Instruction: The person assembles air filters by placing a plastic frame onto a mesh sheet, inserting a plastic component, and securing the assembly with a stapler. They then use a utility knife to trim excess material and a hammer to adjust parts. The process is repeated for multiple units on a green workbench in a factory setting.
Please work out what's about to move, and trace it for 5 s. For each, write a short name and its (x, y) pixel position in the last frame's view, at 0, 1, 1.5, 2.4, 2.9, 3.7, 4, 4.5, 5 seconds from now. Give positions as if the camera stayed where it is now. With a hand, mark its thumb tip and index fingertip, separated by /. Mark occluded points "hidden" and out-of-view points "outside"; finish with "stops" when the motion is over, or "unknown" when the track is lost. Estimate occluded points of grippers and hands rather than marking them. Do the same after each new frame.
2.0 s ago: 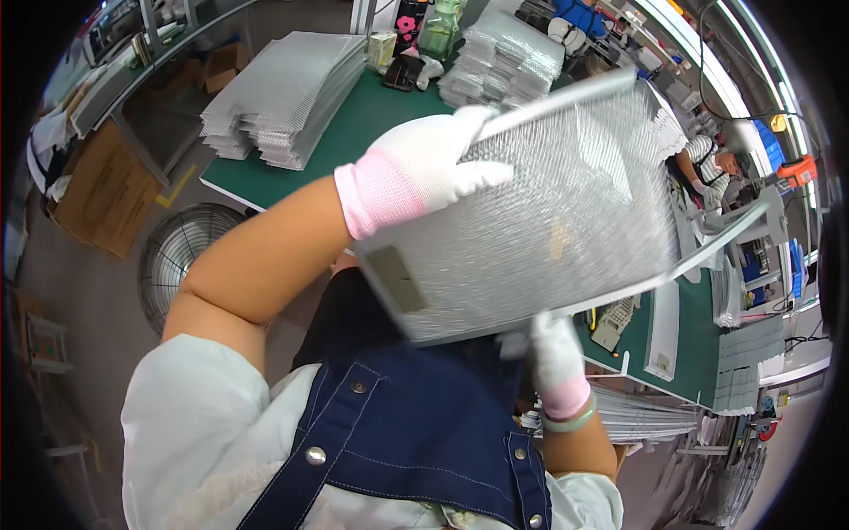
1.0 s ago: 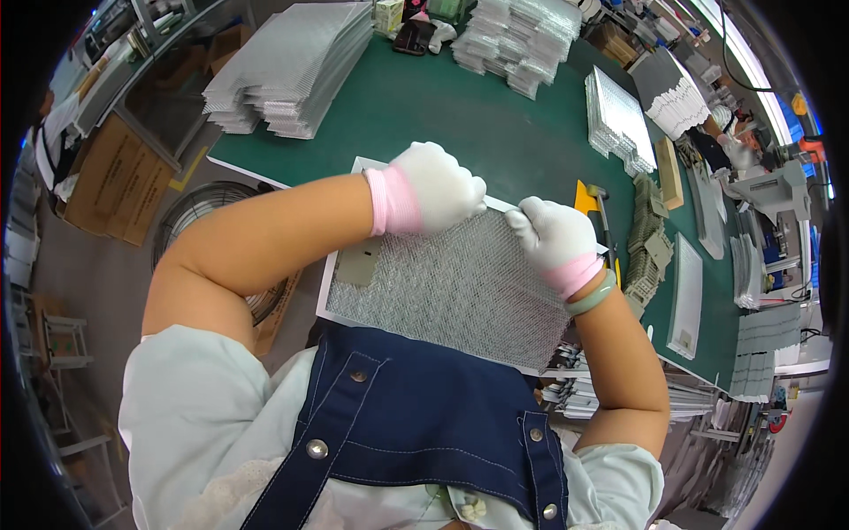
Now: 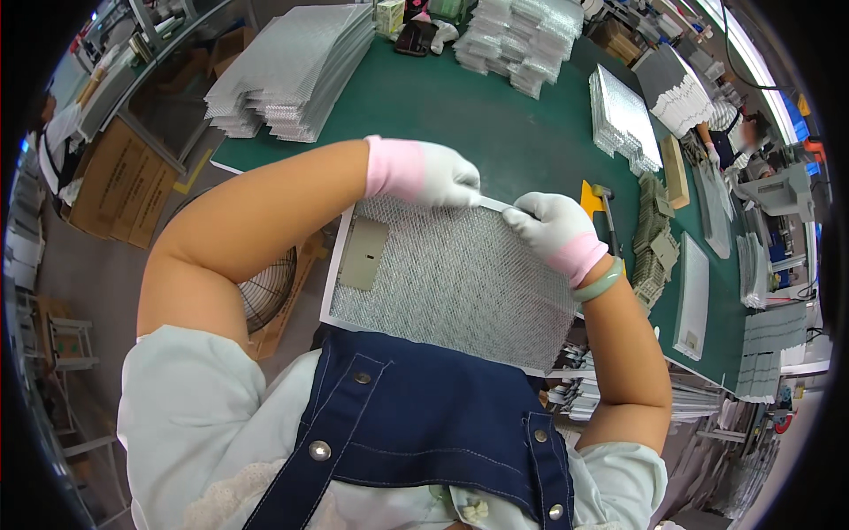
framed metal mesh filter: (458, 276) (453, 285) (455, 286) (453, 276) (451, 282) (455, 274) (447, 273) (448, 271) (513, 155)
left hand: (474, 199)/(464, 201) (498, 217)/(493, 212) (490, 221)/(473, 214) (483, 212)/(468, 208) (483, 226)/(472, 218) (489, 223)/(476, 212) (539, 238)/(521, 235) (523, 231)/(511, 220) (516, 82)/(508, 82)
right hand: (506, 212)/(515, 215) (506, 216)/(512, 222) (515, 225)/(535, 232) (544, 227)/(549, 218) (551, 246)/(558, 246) (562, 247)/(568, 247) (551, 236)/(551, 226) (562, 243)/(545, 244) (663, 282)/(704, 267)

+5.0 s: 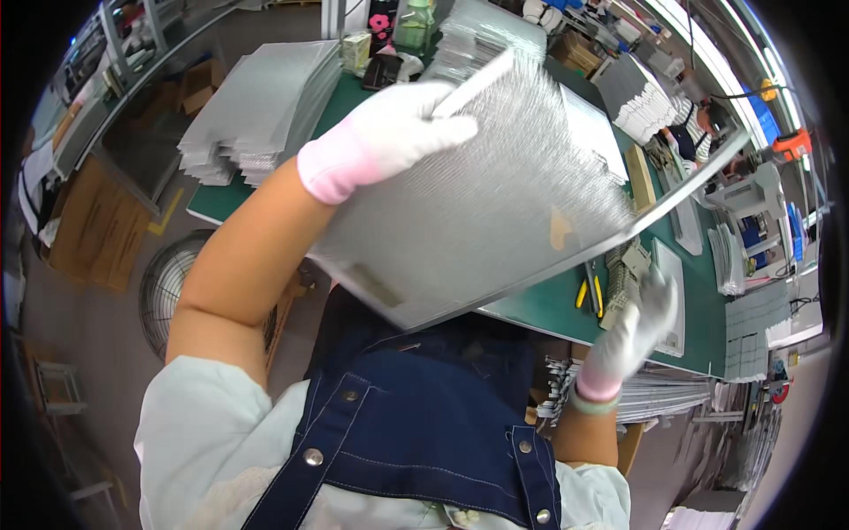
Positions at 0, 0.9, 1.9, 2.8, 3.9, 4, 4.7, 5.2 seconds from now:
framed metal mesh filter: (480, 205) (540, 174) (509, 132) (503, 133) stops
yellow plastic scraper: (560, 228) hidden (510, 266) (428, 231) (438, 224) (433, 226) (416, 224) (420, 230)
left hand: (480, 134)/(471, 131) (433, 230)/(441, 214) (481, 122)/(476, 105) (488, 109)/(469, 103) (487, 112)/(463, 106) (489, 112)/(464, 107) (487, 113)/(466, 105) (487, 115)/(473, 105)
right hand: (631, 301)/(670, 277) (515, 262)/(515, 239) (499, 334)/(501, 301) (441, 243)/(444, 242) (449, 229)/(443, 222) (443, 233)/(437, 225) (424, 219)/(419, 218) (440, 241)/(434, 240)

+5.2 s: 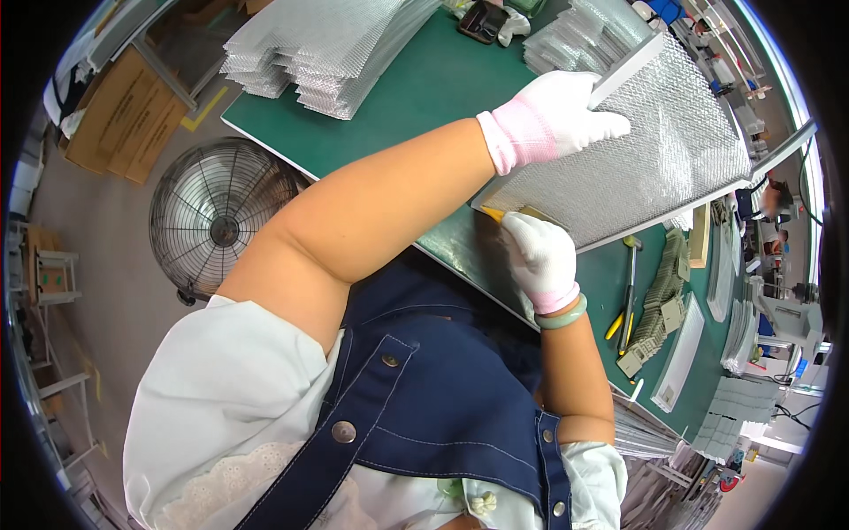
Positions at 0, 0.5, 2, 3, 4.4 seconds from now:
framed metal mesh filter: (626, 152) (628, 155) (627, 160) (632, 170) (643, 192)
yellow plastic scraper: (495, 215) (508, 221) (497, 216) (618, 280) (611, 299)
left hand: (623, 129)/(605, 107) (624, 134)/(606, 109) (631, 139)/(605, 116) (622, 147)/(616, 121) (677, 130)/(674, 112)
right hand: (514, 236)/(509, 233) (522, 219)/(525, 212) (512, 232)/(512, 223) (609, 311)/(622, 299) (726, 230)/(727, 201)

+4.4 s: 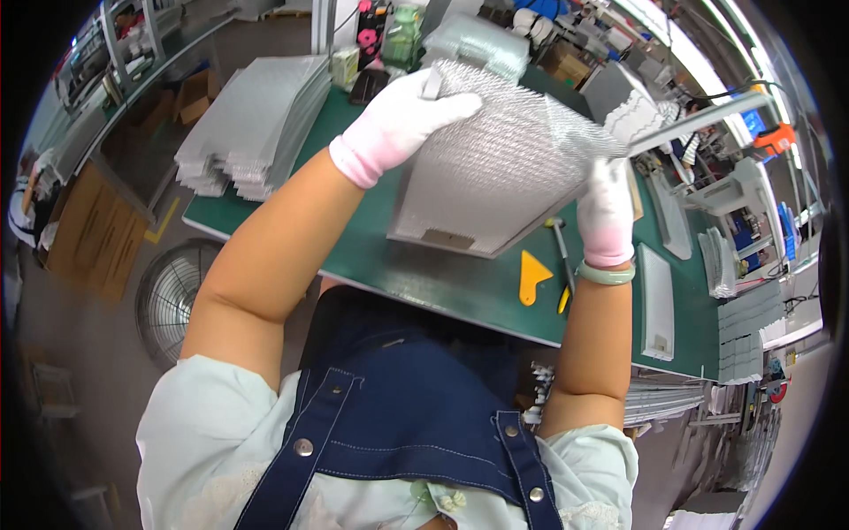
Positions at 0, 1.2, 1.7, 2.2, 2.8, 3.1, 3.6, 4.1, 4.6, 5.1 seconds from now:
framed metal mesh filter: (494, 166) (518, 233) (510, 177) (493, 164) (503, 165) (502, 159) (477, 268) (486, 260) stops
left hand: (478, 105)/(485, 93) (406, 251)/(406, 242) (418, 239)/(431, 216) (471, 108)/(479, 91) (465, 112)/(468, 91) (470, 107)/(474, 88) (468, 205)/(471, 200) (497, 190)/(479, 145) (498, 201)/(501, 162) (490, 218)/(494, 181)
right hand: (591, 156)/(589, 136) (488, 281)/(486, 267) (479, 276)/(483, 259) (584, 163)/(591, 159) (583, 165)/(599, 121) (585, 160)/(593, 124) (548, 237)/(542, 212) (561, 244)/(558, 223) (566, 249)/(566, 228) (564, 248)/(565, 222)

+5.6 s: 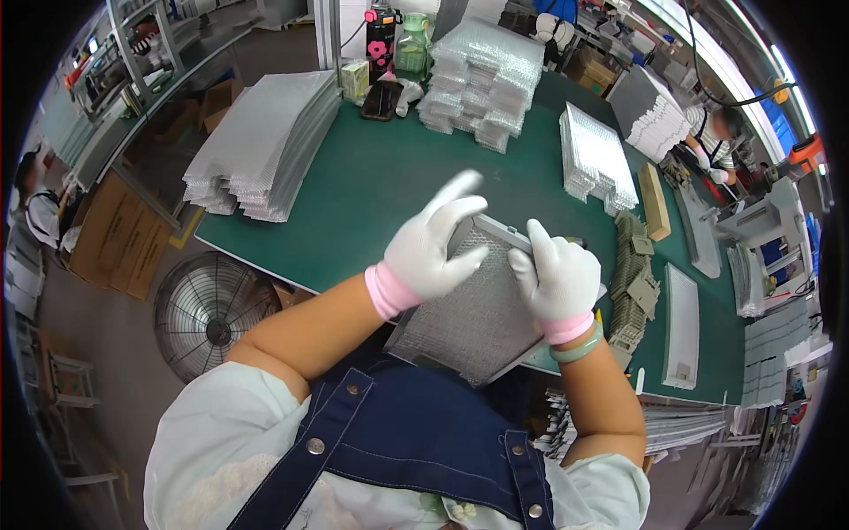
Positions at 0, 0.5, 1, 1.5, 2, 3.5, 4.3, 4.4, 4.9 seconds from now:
framed metal mesh filter: (475, 305) (628, 253) (513, 195) (510, 182) (508, 182) (527, 203) stops
small hammer: (582, 288) (582, 288) (578, 264) (612, 289) (608, 280) (602, 317) stops
gray and orange rivet gun: (769, 213) (769, 213) (769, 213) (769, 213) (769, 213) (714, 220) (688, 183) stops
left hand: (478, 246)/(478, 192) (615, 224)/(678, 193) (564, 313)/(565, 275) (561, 311)/(557, 266) (555, 314)/(549, 270) (596, 302)/(602, 276) (595, 300)/(608, 273) (596, 298)/(609, 274) (600, 303)/(586, 280)
right hand: (514, 255)/(532, 224) (667, 297)/(672, 265) (571, 281)/(585, 279) (631, 313)/(630, 292) (630, 311)/(627, 273) (769, 217)/(787, 200) (730, 170)/(720, 148) stops

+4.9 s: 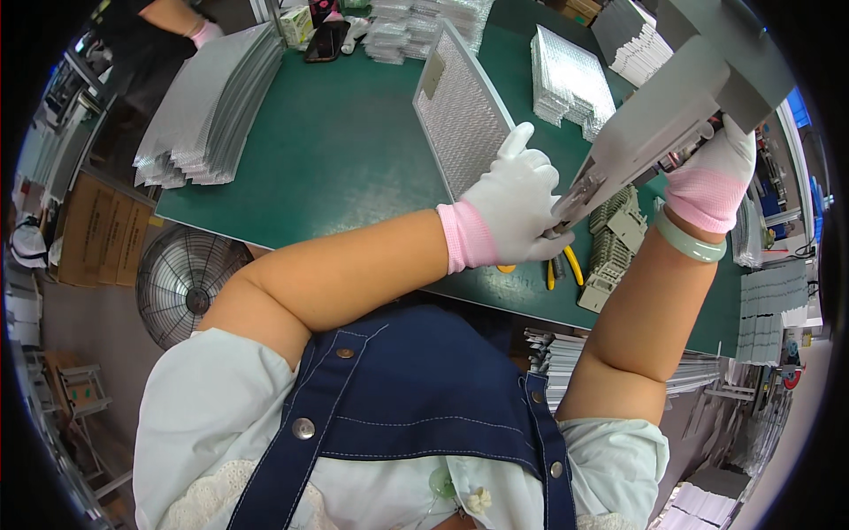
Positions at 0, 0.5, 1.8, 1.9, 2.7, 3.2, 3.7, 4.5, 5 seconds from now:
framed metal mesh filter: (467, 126) (457, 128) (528, 342) (529, 337) (555, 309) (555, 305) (552, 301) (544, 308) (542, 306)
gray and orange rivet gun: (677, 106) (669, 108) (632, 194) (632, 192) (689, 197) (733, 203) (757, 200) (706, 137) (687, 143)
left hand: (567, 241)/(550, 214) (517, 237)/(531, 208) (478, 338)/(488, 328) (479, 335)/(488, 323) (531, 275)/(531, 264) (537, 267)/(538, 254) (542, 268)/(533, 255) (551, 282)/(533, 258) (551, 276)/(536, 254)
right hand: (727, 85)/(711, 67) (779, 119)/(768, 81) (728, 188)/(729, 179) (726, 187)/(726, 178) unknown

